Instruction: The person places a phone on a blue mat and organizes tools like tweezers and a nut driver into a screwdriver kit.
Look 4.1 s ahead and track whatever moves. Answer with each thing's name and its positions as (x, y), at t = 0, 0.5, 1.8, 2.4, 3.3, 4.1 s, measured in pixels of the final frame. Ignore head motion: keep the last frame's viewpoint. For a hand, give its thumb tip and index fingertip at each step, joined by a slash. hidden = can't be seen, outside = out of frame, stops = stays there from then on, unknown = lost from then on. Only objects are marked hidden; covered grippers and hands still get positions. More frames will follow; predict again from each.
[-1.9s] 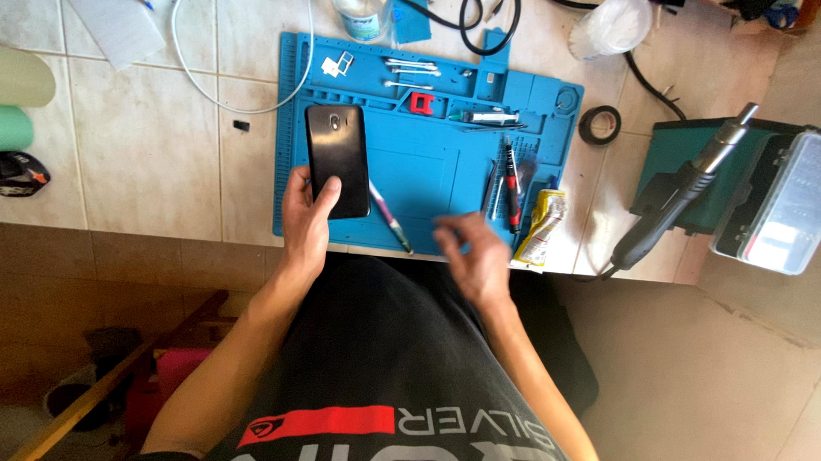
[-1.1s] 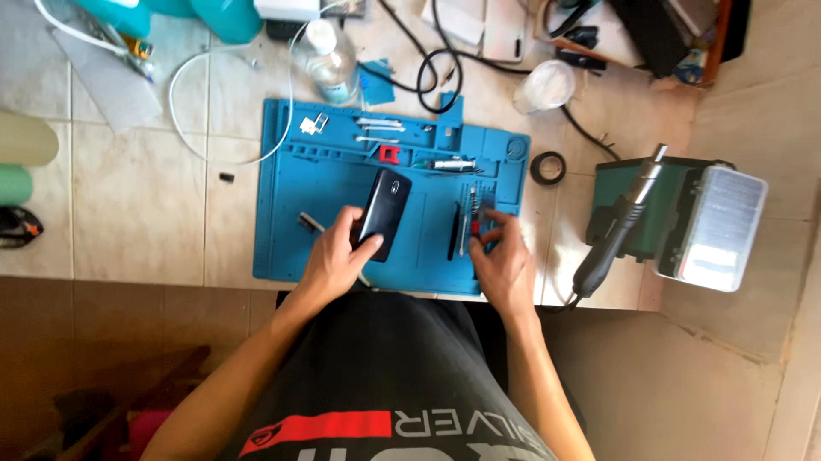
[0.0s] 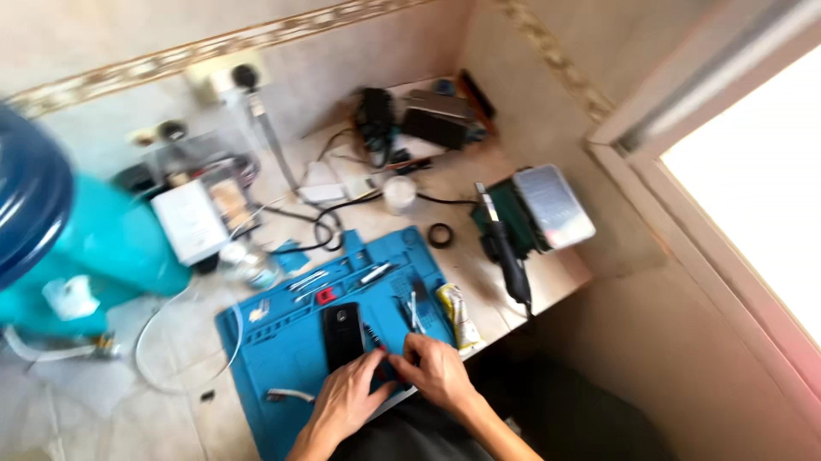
black smartphone: (343, 337) (343, 337) (343, 337) (357, 328) (368, 353) (368, 353)
screwdriver kit case with clear lids: (552, 207) (552, 207) (389, 309) (300, 350) (336, 335) (422, 273)
red and black screwdriver handle: (381, 348) (312, 367) stops
pink and white toothbrush: (299, 396) (299, 396) (299, 396) (299, 396) (299, 396) (277, 378)
left hand: (395, 384)/(387, 354) (357, 386)/(357, 373) (360, 345)/(333, 307) (280, 366)/(261, 350) (303, 359)/(282, 337) (315, 387)/(310, 376)
right hand: (392, 359)/(415, 366) (364, 371)/(364, 355) (373, 379)/(385, 382) (348, 377)/(339, 356) (344, 336)/(342, 311) (406, 287)/(410, 266)

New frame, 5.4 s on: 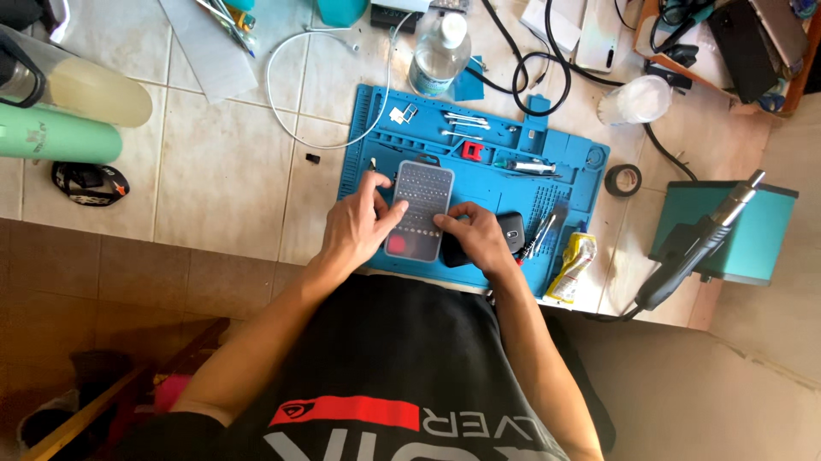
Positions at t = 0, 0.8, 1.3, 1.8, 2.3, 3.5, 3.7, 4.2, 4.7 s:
red square magnetizer: (471, 151) (471, 151) (468, 154) (467, 154) (470, 153) (453, 220) (431, 242) stops
left hand: (402, 206)/(386, 188) (358, 179)/(344, 162) (356, 185)/(345, 165) (360, 181)/(349, 164) (363, 183)/(351, 165) (362, 191)/(350, 161) (360, 191)/(349, 161) (360, 199)/(350, 165) (363, 198)/(351, 164)
right hand: (437, 219)/(447, 220) (469, 176)/(474, 163) (471, 170)/(475, 160) (469, 165)/(478, 146) (468, 168)/(478, 145) (448, 227)/(458, 213) (428, 253)/(440, 241) (427, 252)/(445, 250) (432, 246)/(441, 247)

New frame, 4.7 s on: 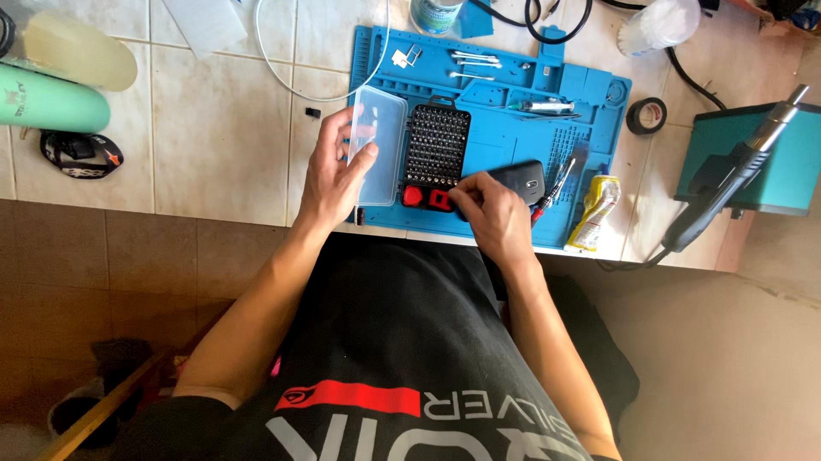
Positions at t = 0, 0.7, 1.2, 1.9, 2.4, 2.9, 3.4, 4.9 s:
red and black screwdriver handle: (538, 213) (534, 225) (582, 221) (529, 219) (456, 198) (507, 197) (547, 178) (520, 186)
small metal nut driver bit: hidden hidden hidden (457, 153) (425, 165) (429, 152) (441, 158) hidden
left hand: (372, 144)/(356, 109) (359, 142)/(341, 115) (394, 172)/(362, 129) (452, 175)/(458, 155) (422, 157)/(418, 153) (427, 151)/(424, 145) (436, 157)/(436, 154) (388, 219)/(382, 219)
right hand: (448, 195)/(457, 196) (537, 202)/(559, 201) (546, 206)/(571, 189) (454, 188)/(457, 189) (430, 186)/(434, 178) (506, 174)/(508, 176) (528, 155)/(531, 160) (490, 153)/(485, 163)

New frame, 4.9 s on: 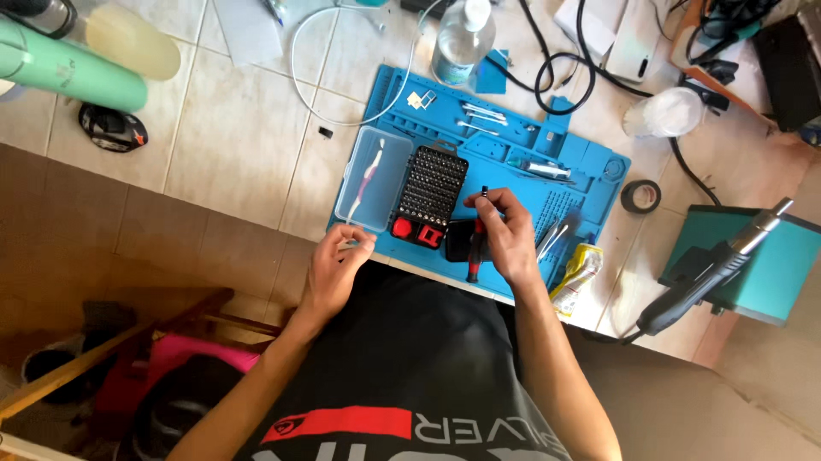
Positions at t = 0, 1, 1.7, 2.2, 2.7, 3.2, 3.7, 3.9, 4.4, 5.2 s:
screwdriver kit case with clear lids: (428, 196) (436, 185) (436, 183) (447, 184) (434, 187) (429, 191) stops
red and black screwdriver handle: (478, 237) (486, 205) (498, 215) (486, 239) (489, 204) (485, 202) (484, 204) (485, 203) (473, 232) (411, 194)
left hand: (371, 241)/(367, 240) (434, 234)/(439, 219) (441, 223)/(435, 164) (415, 194)/(427, 156) (427, 180)/(415, 159) (419, 196)/(403, 162) (423, 197)/(401, 166) (420, 196)/(398, 162) (364, 193)/(339, 149) (402, 231)/(402, 210)
right hand: (478, 199)/(473, 208) (450, 198)/(470, 199) (478, 191)/(475, 184) (476, 173)/(455, 175) (450, 183)/(465, 186) (446, 189)/(460, 208) (441, 191)/(460, 201) (439, 191)/(460, 199) (471, 182)/(438, 177) (420, 160)/(426, 143)

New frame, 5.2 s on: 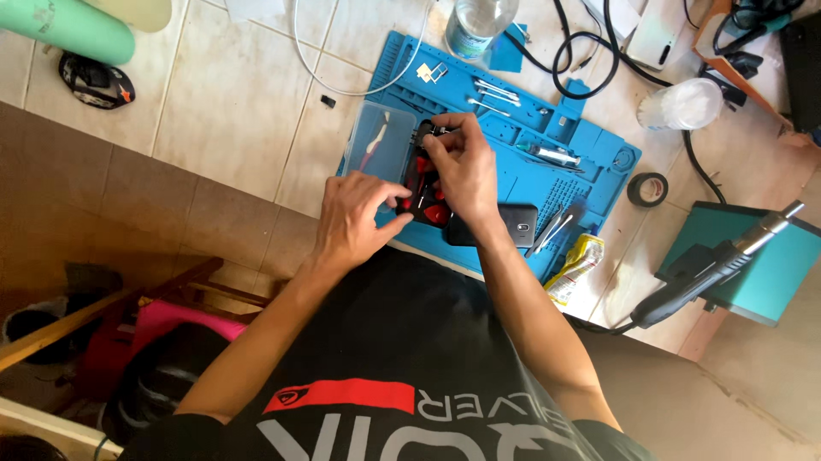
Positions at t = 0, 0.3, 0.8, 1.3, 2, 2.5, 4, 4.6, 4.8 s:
screwdriver kit case with clear lids: (428, 177) (428, 177) (428, 177) (428, 177) (428, 177) (428, 177) (445, 179) (449, 170) (447, 169)
left hand: (406, 215)/(407, 193) (409, 211)/(415, 183) (412, 207)/(419, 182) (368, 197)/(355, 163) (406, 214)/(412, 190) (407, 218)/(410, 194) (413, 202)/(422, 177) (407, 176)/(431, 186) (406, 168)/(442, 187)
right hand: (430, 142)/(437, 124) (421, 149)/(429, 121) (426, 154)/(424, 143) (460, 193)/(468, 173) (494, 203)/(487, 193) (471, 217)/(486, 191) (485, 187)/(490, 171) (488, 173)/(490, 160) (488, 170)/(483, 154)

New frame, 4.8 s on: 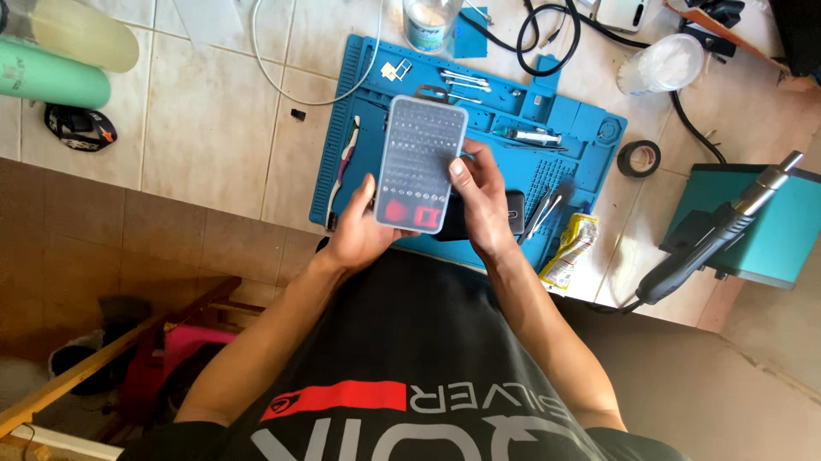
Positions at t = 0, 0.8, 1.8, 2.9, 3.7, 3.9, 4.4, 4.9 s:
black smartphone: (478, 215) (478, 215) (478, 215) (487, 226) (490, 222) (494, 202) (488, 194) (490, 190)
screwdriver kit case with clear lids: (421, 164) (400, 166) (418, 167) (421, 179) (421, 179) (420, 179) (422, 180) (428, 183)
red and black screwdriver handle: hidden (383, 166) (406, 161) (403, 177) (405, 177) (404, 177) (406, 177) (410, 182)
left hand: (373, 170)/(413, 183) (402, 207)/(382, 176) (407, 209)/(405, 183) (392, 201)/(389, 181) (404, 203)/(387, 174) (403, 204)/(388, 174) (406, 205)/(390, 174) (409, 212)/(396, 179)
right hand: (454, 160)/(450, 144) (420, 186)/(439, 163) (535, 230)/(549, 225) (441, 226)/(455, 217) (450, 258)/(453, 216) (468, 251)/(457, 219) (449, 223)/(478, 186) (457, 228)/(470, 189)

